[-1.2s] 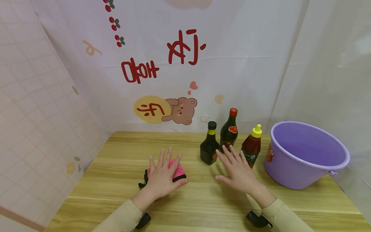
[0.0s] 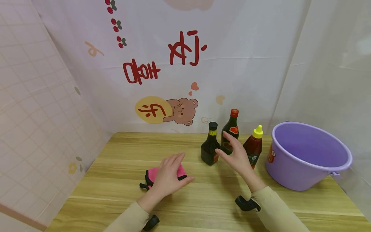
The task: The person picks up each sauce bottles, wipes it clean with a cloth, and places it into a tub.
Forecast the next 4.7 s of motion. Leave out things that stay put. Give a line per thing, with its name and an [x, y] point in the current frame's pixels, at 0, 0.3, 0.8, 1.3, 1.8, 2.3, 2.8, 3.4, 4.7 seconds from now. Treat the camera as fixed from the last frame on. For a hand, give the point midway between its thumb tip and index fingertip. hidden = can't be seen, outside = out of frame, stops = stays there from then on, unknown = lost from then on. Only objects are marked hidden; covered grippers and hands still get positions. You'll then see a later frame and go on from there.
dark sauce bottle with black cap: [210, 148] [210, 148] [210, 148] [210, 148] [210, 148] [208, 151] [206, 155] [204, 160] [203, 163]
left hand: [190, 166] [192, 165] [193, 163] [194, 161] [189, 157] [184, 159] [180, 166] [179, 175] [180, 184]
right hand: [221, 141] [219, 137] [215, 131] [213, 129] [212, 129] [210, 133] [207, 137] [204, 141] [203, 145]

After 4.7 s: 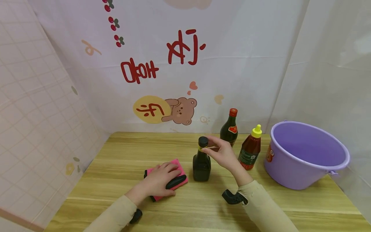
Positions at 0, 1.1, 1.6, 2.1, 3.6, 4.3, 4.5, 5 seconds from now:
pink cloth with black trim: [168, 178] [167, 178] [166, 176] [172, 163] [189, 158] [187, 163] [186, 164] [184, 167]
left hand: [179, 184] [179, 182] [176, 175] [180, 163] [194, 161] [191, 169] [190, 171] [188, 174]

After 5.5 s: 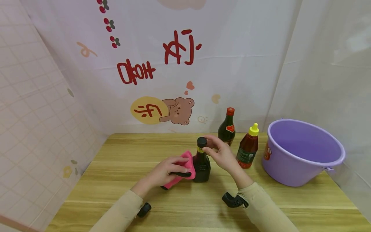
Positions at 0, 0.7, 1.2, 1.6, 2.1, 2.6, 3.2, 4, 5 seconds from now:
pink cloth with black trim: [180, 169] [178, 174] [180, 176] [174, 170] [180, 155] [187, 155] [188, 158] [186, 162] [182, 168]
left hand: [184, 175] [186, 180] [189, 182] [183, 172] [186, 156] [192, 156] [194, 163] [191, 167] [186, 171]

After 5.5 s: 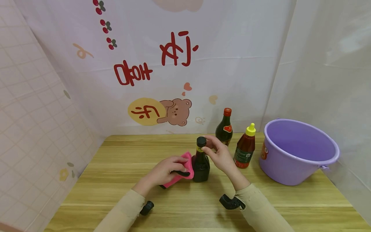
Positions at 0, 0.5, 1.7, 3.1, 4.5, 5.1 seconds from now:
pink cloth with black trim: [178, 170] [177, 174] [171, 172] [176, 150] [183, 159] [179, 163]
left hand: [183, 174] [185, 179] [178, 173] [182, 150] [188, 160] [185, 166]

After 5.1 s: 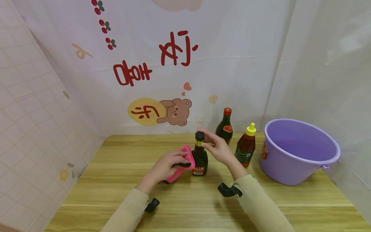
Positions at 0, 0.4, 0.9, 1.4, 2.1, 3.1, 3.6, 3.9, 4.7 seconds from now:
pink cloth with black trim: [179, 164] [178, 165] [177, 171] [176, 173] [174, 152] [184, 153] [183, 158] [181, 161] [178, 166]
left hand: [185, 166] [184, 167] [186, 173] [184, 174] [180, 152] [190, 154] [188, 159] [187, 161] [183, 167]

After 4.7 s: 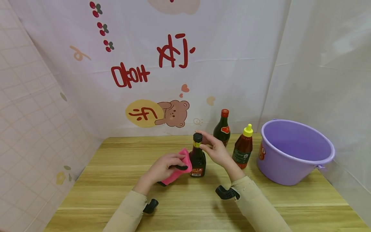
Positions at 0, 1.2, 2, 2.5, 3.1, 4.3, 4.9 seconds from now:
pink cloth with black trim: [176, 167] [175, 173] [173, 173] [172, 170] [172, 169] [184, 151] [185, 157]
left hand: [181, 168] [185, 176] [180, 174] [178, 170] [177, 169] [189, 152] [191, 157]

